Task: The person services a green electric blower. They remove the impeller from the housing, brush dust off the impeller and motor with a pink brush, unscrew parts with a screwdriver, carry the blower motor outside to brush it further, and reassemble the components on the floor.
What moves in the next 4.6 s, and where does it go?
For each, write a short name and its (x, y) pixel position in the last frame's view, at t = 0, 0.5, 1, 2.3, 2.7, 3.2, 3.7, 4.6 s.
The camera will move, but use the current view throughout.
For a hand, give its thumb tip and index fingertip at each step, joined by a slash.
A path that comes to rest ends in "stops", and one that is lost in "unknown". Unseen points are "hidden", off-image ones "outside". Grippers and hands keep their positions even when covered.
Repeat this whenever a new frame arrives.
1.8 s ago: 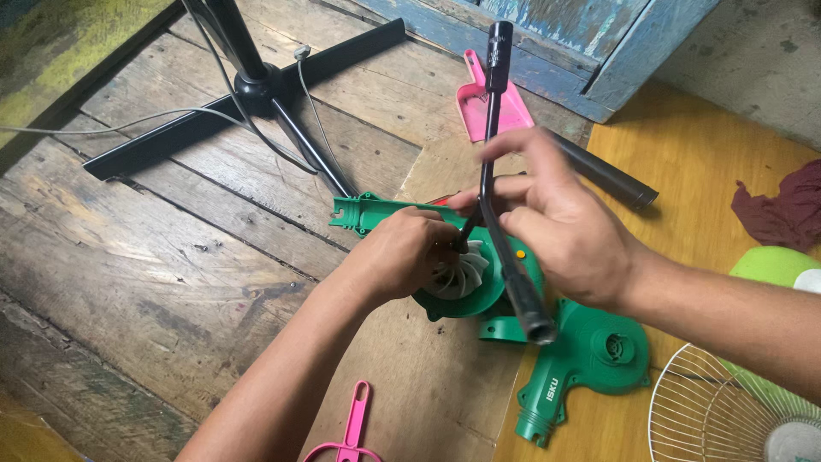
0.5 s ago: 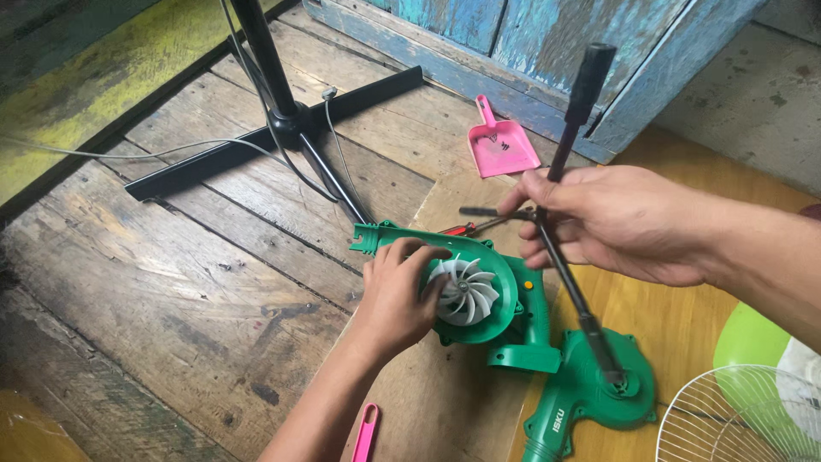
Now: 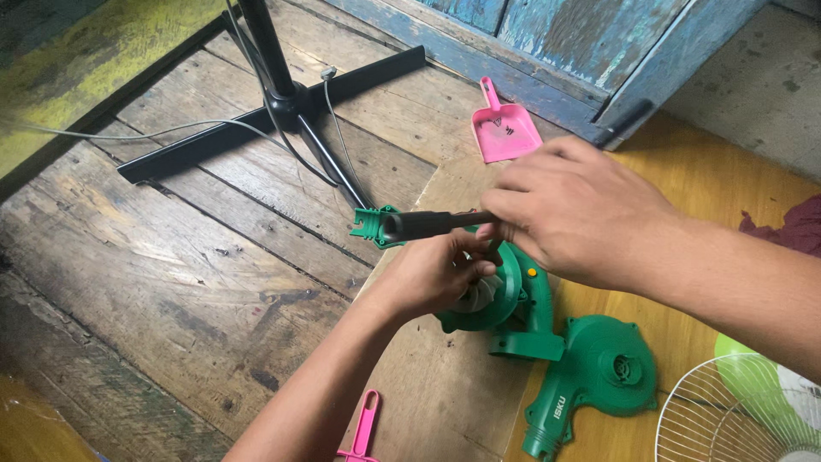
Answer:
black Y-shaped socket wrench: (513, 216) (528, 210) (513, 206) (531, 234) (525, 247) (503, 217) (502, 244) (525, 230)
green blower body with open housing: (494, 285) (492, 286) (495, 286) (471, 280) (468, 287) (465, 282) (461, 283) (466, 275)
left hand: (489, 272)/(490, 258) (480, 263)/(482, 254) (455, 304)/(468, 255) (447, 318)/(480, 275) (446, 319)/(473, 275) (447, 315)/(470, 273) (446, 318)/(470, 277) (444, 308)/(475, 262)
right hand: (502, 234)/(506, 214) (496, 231)/(508, 218) (506, 256)/(482, 229) (585, 243)/(527, 212) (560, 218)/(524, 218) (532, 197)/(492, 193) (535, 240)/(487, 192) (560, 230)/(539, 178)

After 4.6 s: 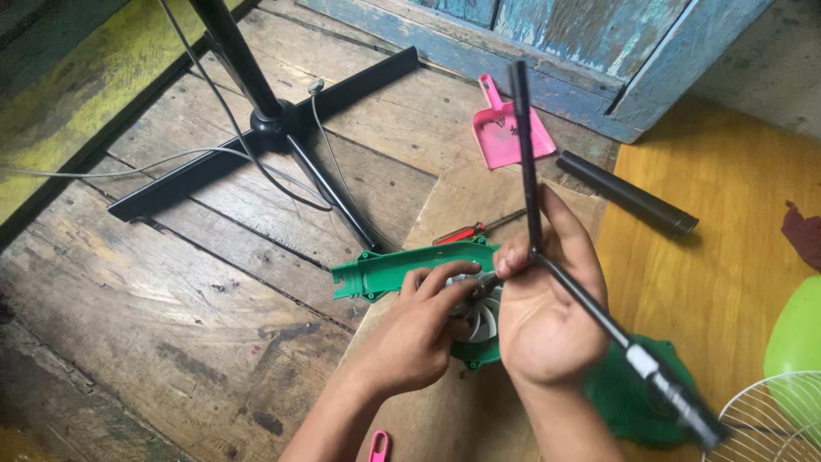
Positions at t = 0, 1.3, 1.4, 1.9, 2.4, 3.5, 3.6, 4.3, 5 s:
black Y-shaped socket wrench: (535, 254) (487, 254) (500, 248) (510, 248) (525, 245) (487, 266) (486, 264) (501, 267) (505, 264)
left hand: (453, 335)/(484, 283) (446, 335)/(474, 285) (450, 336)/(475, 282) (480, 307)/(482, 265) (482, 315)/(474, 281) (494, 332)/(481, 276) (491, 334)/(477, 273) stops
right hand: (575, 256)/(548, 192) (531, 236)/(474, 202) (515, 298)/(491, 218) (547, 211)/(487, 250) (484, 264)/(492, 255) (469, 285)/(479, 257) (474, 278)/(483, 267) (489, 273)/(483, 255) (497, 272)/(487, 248)

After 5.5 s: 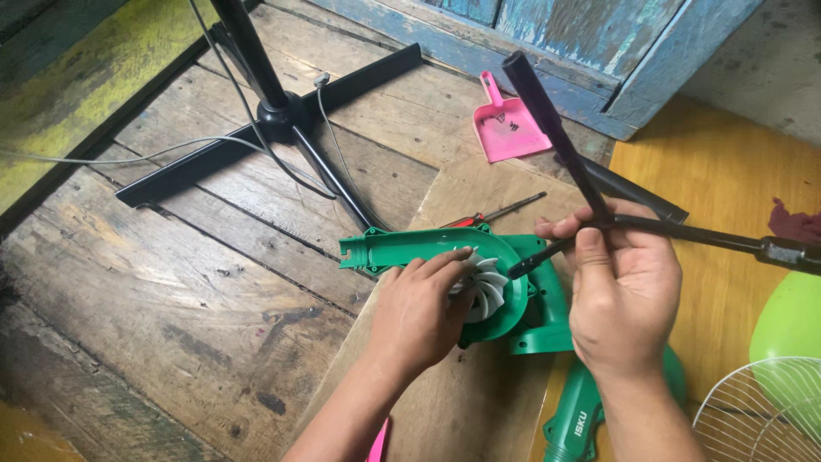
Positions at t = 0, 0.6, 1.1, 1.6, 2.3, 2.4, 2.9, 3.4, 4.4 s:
black Y-shaped socket wrench: (605, 221) (627, 285) (586, 291) (547, 293) (553, 294) (548, 296) (569, 288) (566, 286) (578, 297)
white plastic impeller: (473, 285) (471, 285) (470, 287) (478, 285) (466, 281) (466, 281) (474, 281) (470, 282) (406, 271)
left hand: (467, 300)/(469, 273) (475, 280)/(458, 270) (477, 279)/(467, 260) (468, 284)/(472, 262) (393, 394)/(395, 377) (392, 398)/(393, 381) (471, 320)/(468, 257) (482, 331)/(475, 239) (359, 266)/(410, 252)
right hand: (584, 229)/(586, 211) (601, 288)/(598, 276) (563, 300)/(557, 293) (506, 301)/(526, 299) (529, 288)/(533, 295) (527, 287)/(528, 292) (551, 283)/(552, 288) (514, 282)/(536, 285) (550, 301)/(555, 311)

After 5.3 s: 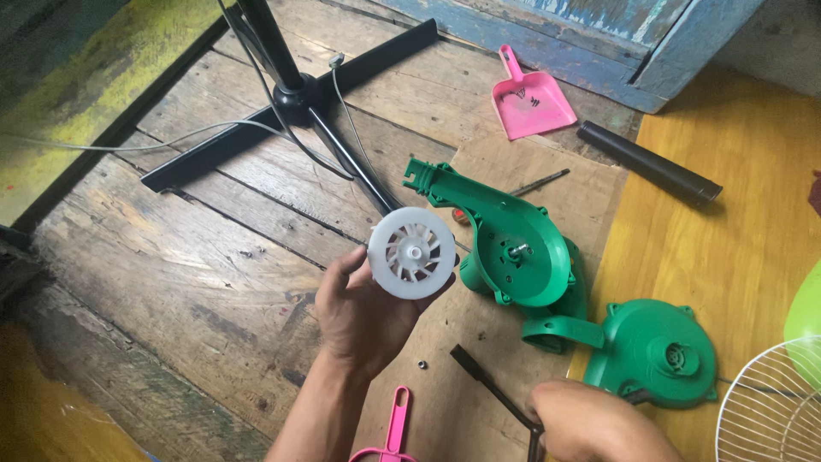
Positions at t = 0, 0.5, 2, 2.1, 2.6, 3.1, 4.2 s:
black Y-shaped socket wrench: (535, 429) (472, 370) stops
white plastic impeller: (412, 253) (417, 254) (439, 218) (446, 221) (407, 233) (367, 221) (380, 220)
pink hand brush: (394, 439) (387, 430) (605, 63) (521, 104) (457, 119) (424, 159) (428, 153)
left hand: (360, 249)/(422, 221) (374, 252)/(414, 204) (466, 253)/(408, 155) (467, 257)/(423, 165) (425, 250)/(382, 178) (306, 213)/(373, 197) (323, 211)/(378, 197)
right hand: (549, 433)/(552, 426) (320, 441)/(356, 431) (546, 51)/(527, 44) (512, 107)/(491, 82) (455, 132)/(441, 112) (423, 164)/(419, 139) (417, 147)/(423, 104)

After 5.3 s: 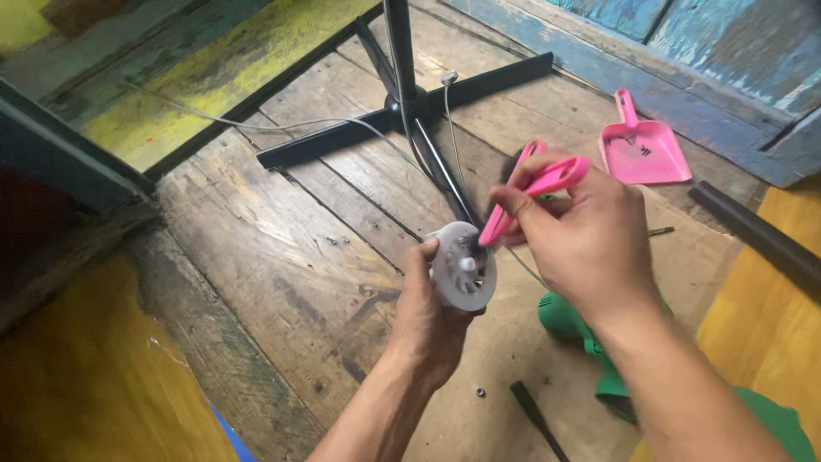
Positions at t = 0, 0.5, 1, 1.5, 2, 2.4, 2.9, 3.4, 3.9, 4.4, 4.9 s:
white plastic impeller: (462, 266) (445, 271) (448, 282) (456, 281) (455, 278) (463, 273) (443, 273) (428, 276) (434, 265) (433, 275) (423, 270)
pink hand brush: (523, 190) (511, 197) (508, 193) (490, 211) (506, 194) (499, 214) (487, 206) (464, 237) (473, 234) (467, 231) (471, 245)
left hand: (429, 240)/(473, 240) (418, 241)/(463, 254) (413, 245)/(455, 256) (412, 243)/(461, 263) (422, 256)/(464, 255) (420, 264)/(446, 238) (400, 257)/(430, 239) (393, 245)/(436, 254) (397, 251)/(427, 232) (386, 244)/(441, 236) (377, 244)/(437, 241)
right hand: (512, 190)/(518, 188) (490, 204)/(502, 204) (482, 184)/(494, 179) (466, 211)/(476, 208) (486, 185)/(500, 182) (463, 197)/(482, 194) (471, 186)/(477, 195) (441, 235)/(450, 234) (473, 232)/(484, 233) (465, 237)/(472, 230) (459, 254)/(455, 244)

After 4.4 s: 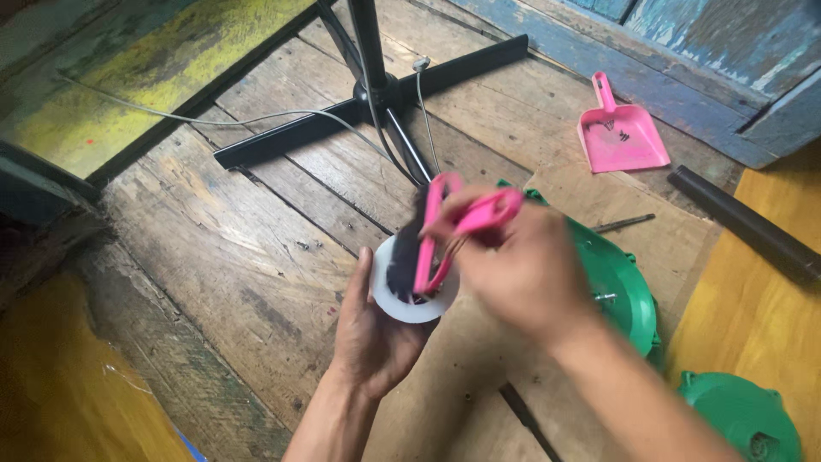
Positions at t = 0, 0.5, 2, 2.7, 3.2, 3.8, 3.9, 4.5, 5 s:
white plastic impeller: (413, 278) (402, 276) (402, 296) (405, 296) (387, 274) (387, 270) (387, 267) (399, 403) (419, 433)
pink hand brush: (446, 234) (452, 253) (472, 176) (424, 204) (426, 268) (506, 244) (443, 319) outside outside
green blower body with open housing: (605, 295) (605, 295) (605, 295) (605, 295) (605, 295) (605, 295) (605, 295) (605, 295) (617, 311)
left hand: (361, 250)/(419, 236) (351, 251)/(415, 242) (379, 292)/(381, 267) (391, 290)/(383, 264) (384, 284)/(374, 255) (372, 281)/(353, 255) (378, 271)/(365, 250) (397, 378)/(395, 365) (556, 285)/(525, 275)
right hand: (445, 240)/(452, 232) (439, 262)/(434, 251) (444, 139)/(462, 154) (403, 177)/(434, 182) (413, 272)/(426, 260) (463, 256)/(466, 253) (433, 320)/(441, 311) outside (533, 431)/(532, 425)

